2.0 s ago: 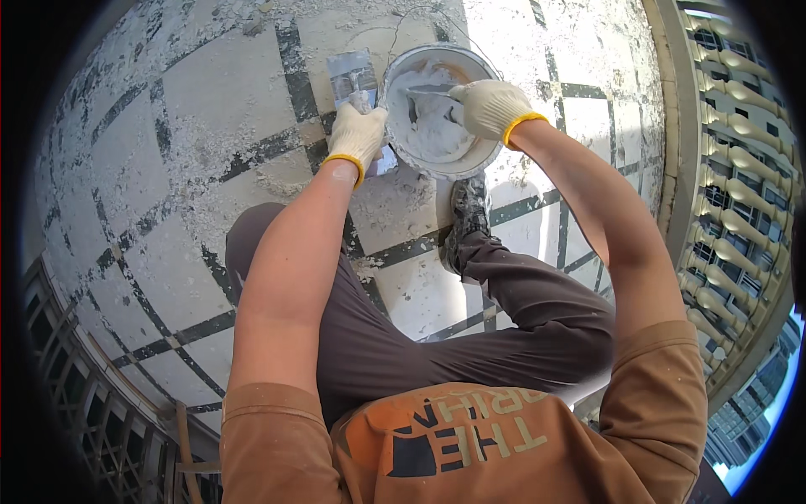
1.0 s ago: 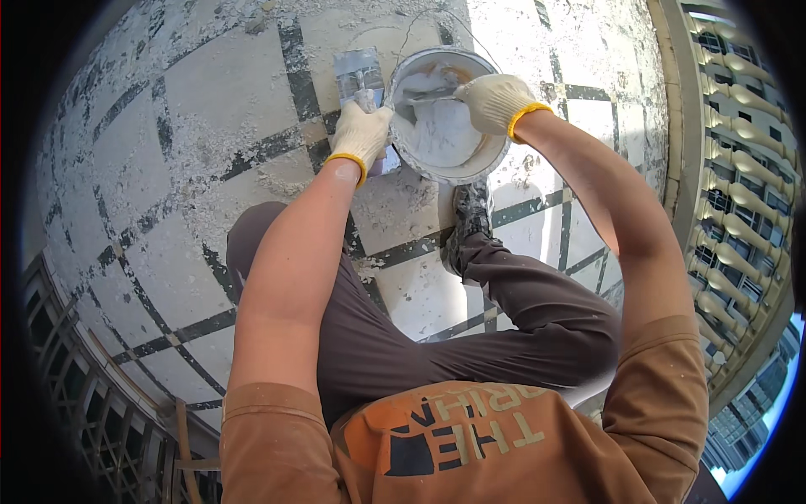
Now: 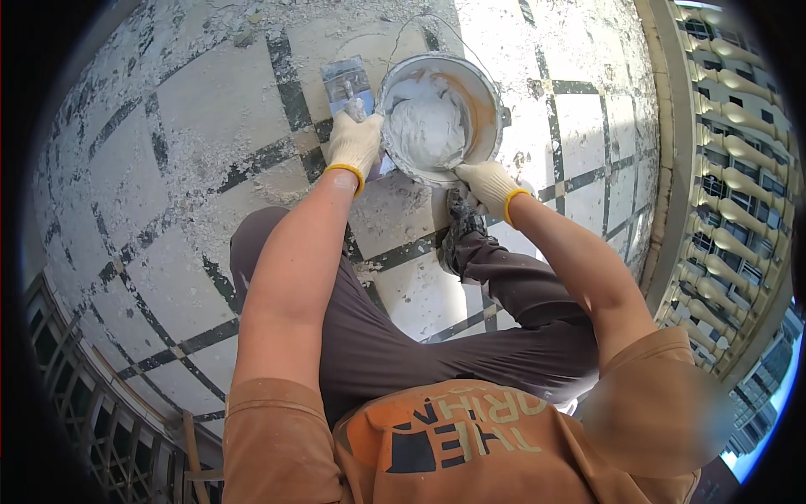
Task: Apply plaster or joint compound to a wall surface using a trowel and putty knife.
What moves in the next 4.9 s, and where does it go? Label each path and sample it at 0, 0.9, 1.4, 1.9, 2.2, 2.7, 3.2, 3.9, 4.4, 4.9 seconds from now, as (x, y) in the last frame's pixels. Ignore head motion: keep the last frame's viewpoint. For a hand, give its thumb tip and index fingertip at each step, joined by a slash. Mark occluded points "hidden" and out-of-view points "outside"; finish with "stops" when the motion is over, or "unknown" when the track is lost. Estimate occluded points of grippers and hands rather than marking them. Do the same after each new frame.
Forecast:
rectangular steel plastering trowel: (353, 106) (359, 106) (355, 105) (363, 104) (360, 105) (360, 105) (360, 105) (365, 103) (372, 101) (365, 105)
wide putty knife with black handle: (446, 166) (440, 144) (435, 139) (439, 137) (422, 114) (430, 103) (456, 94) (435, 142) (447, 132) (432, 133)
right hand: (460, 165)/(461, 182) (474, 155)/(454, 149) (468, 155)/(463, 155) (475, 153)/(467, 151) (475, 119)/(457, 115) (489, 130)/(471, 127) (496, 111)/(496, 115) (468, 134)/(457, 145) (470, 156)/(469, 154) (471, 140)/(464, 136)

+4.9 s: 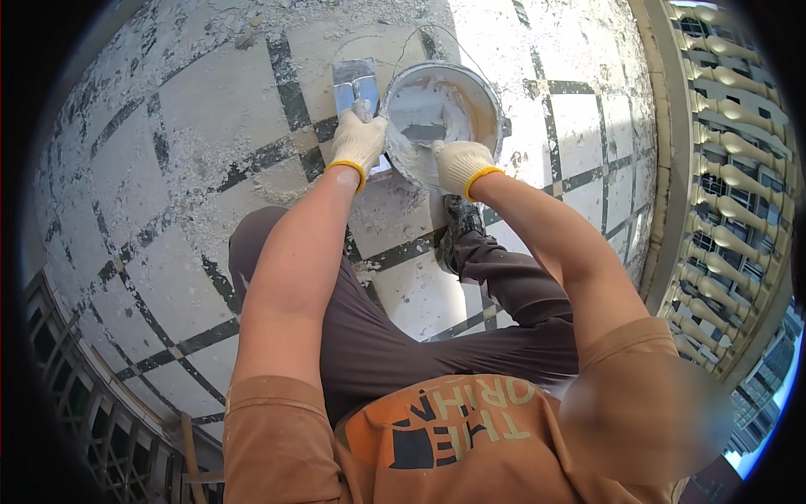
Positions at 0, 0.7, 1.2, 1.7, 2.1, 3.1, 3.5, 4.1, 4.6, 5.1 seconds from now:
wide putty knife with black handle: (426, 134) (433, 142) (450, 133) (446, 131) (478, 139) (443, 130) (445, 111) (438, 128) (436, 132) (479, 120)
right hand: (464, 139)/(457, 136) (482, 134)/(479, 136) (486, 131)/(474, 128) (492, 134)/(474, 134) (498, 164)/(498, 173) (476, 162)/(472, 151) (484, 147)/(474, 142) (475, 152)/(469, 150) (471, 148)/(466, 147) (508, 156)/(512, 160)

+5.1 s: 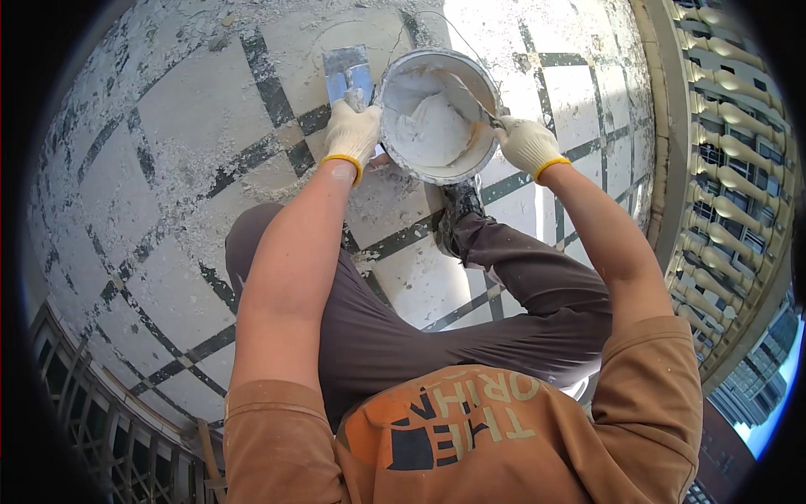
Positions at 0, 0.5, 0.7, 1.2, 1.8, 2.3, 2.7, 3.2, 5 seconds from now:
wide putty knife with black handle: (469, 97) (411, 151) (429, 108) (438, 131) (435, 142) (436, 136) (470, 116) (421, 125) (463, 101)
right hand: (501, 132)/(506, 135) (431, 154)/(430, 166) (468, 108)/(466, 121) (477, 146)/(472, 140) (481, 155)/(467, 152) (483, 142)/(470, 139) (497, 151)/(492, 159) (463, 119)/(459, 128) (497, 140)/(490, 146)

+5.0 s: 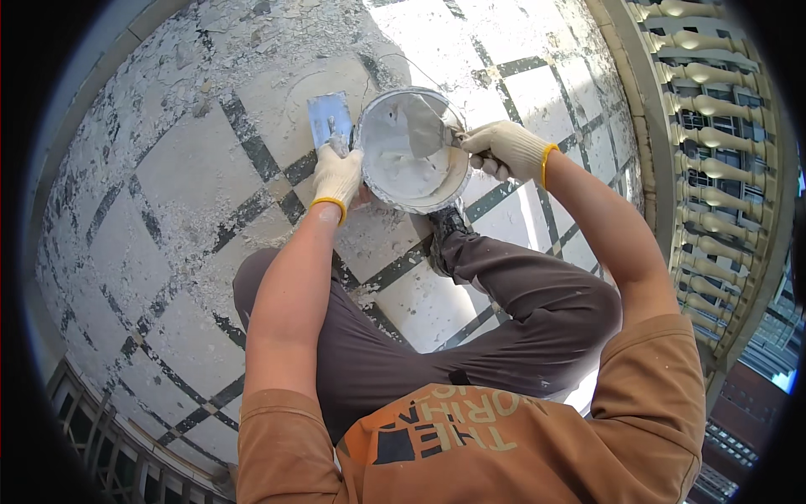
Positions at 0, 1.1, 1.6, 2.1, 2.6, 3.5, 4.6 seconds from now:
rectangular steel plastering trowel: (335, 139) (501, 101) (508, 117) (515, 120) (484, 136) (514, 125) (540, 83)
wide putty knife with black handle: (431, 130) (437, 173) (432, 183) (411, 150) (464, 73) (445, 25) (478, 152)
left hand: (356, 153)/(338, 156) (429, 201)/(421, 187) (420, 183)/(422, 187) (412, 199)/(412, 198) (434, 122)/(453, 78) (415, 79)/(421, 56) (450, 182)/(454, 206)
right hand: (468, 160)/(463, 166) (509, 120)/(488, 127) (521, 133)/(506, 137) (534, 128)/(523, 133) (496, 128)/(472, 112) (499, 133)/(484, 101) (525, 106)/(520, 95)

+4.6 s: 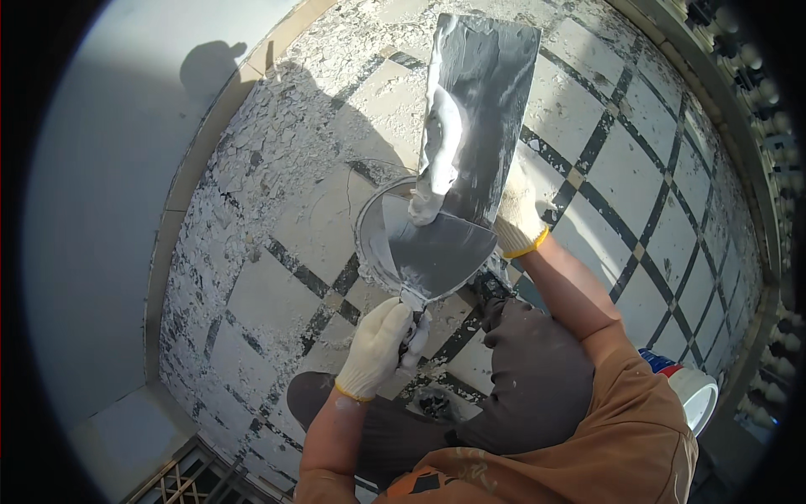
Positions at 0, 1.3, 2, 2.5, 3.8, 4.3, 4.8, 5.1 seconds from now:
rectangular steel plastering trowel: (476, 123) (505, 201) (491, 199) (497, 199) (483, 226) (503, 210) (545, 194) (550, 195)
wide putty knife with black handle: (431, 255) (403, 247) (422, 245) (428, 232) (440, 218) (346, 186) (419, 236) (312, 158)
left hand: (401, 303)/(421, 318) (385, 256)/(370, 272) (417, 252)/(412, 267) (416, 242)/(411, 259) (372, 258)/(392, 224) (348, 257)/(357, 239) (372, 265)/(383, 285) (323, 184)/(324, 194)
right hand: (471, 165)/(465, 152) (520, 201)/(504, 192) (510, 193)/(499, 199) (516, 200)/(501, 190) (467, 194)/(429, 188) (504, 201)/(473, 199) (532, 184)/(498, 184) (541, 184)/(511, 187)

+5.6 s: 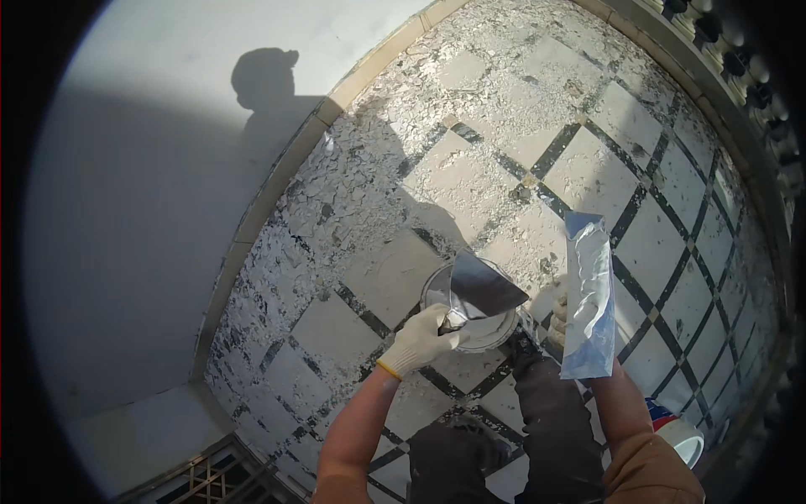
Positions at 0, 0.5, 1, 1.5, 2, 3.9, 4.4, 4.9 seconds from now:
rectangular steel plastering trowel: (589, 295) (734, 342) (750, 198) hidden outside outside outside hidden
wide putty knife with black handle: (479, 292) (473, 253) (472, 156) (522, 94) (543, 52) hidden outside outside
left hand: (461, 335)/(455, 319) (476, 300)/(455, 299) (491, 189)/(476, 200) (542, 106)/(527, 124) (583, 58)/(579, 77) unknown
right hand: (584, 296)/(565, 297) (733, 384)/(723, 349) (752, 198)/(740, 188) unknown

